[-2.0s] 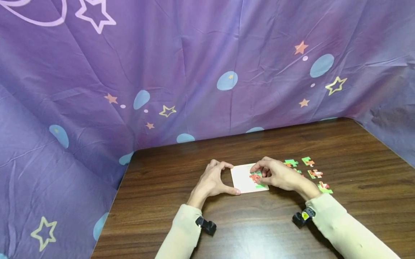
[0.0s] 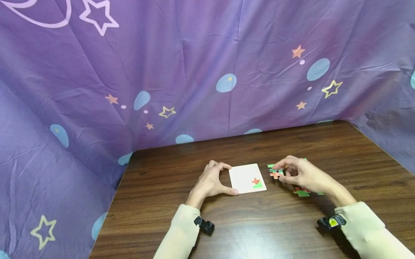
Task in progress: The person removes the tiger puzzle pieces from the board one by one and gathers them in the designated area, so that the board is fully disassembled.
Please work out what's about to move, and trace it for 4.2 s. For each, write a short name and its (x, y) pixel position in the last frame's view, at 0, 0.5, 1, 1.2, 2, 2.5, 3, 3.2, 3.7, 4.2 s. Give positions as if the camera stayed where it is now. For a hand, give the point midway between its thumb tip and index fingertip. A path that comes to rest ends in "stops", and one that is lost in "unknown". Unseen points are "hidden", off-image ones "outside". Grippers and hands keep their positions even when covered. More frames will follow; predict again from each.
right hand: (280, 172) (280, 177) (280, 178) (280, 178) (279, 177) (284, 171) (272, 163) (268, 165) (262, 176) (260, 181)

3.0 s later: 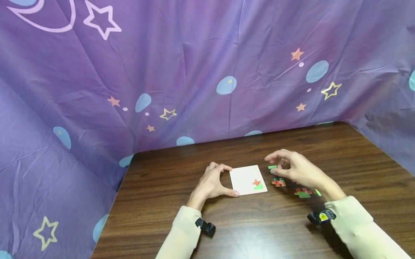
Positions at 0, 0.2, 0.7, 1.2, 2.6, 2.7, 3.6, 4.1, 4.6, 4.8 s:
orange and green corner puzzle piece: (258, 185) (258, 185) (258, 185) (258, 185) (258, 183) (258, 184) (257, 184) (265, 172) (281, 178) (282, 187)
right hand: (272, 165) (269, 166) (262, 178) (261, 182) (262, 183) (261, 184) (262, 182) (269, 171) (285, 177) (286, 186)

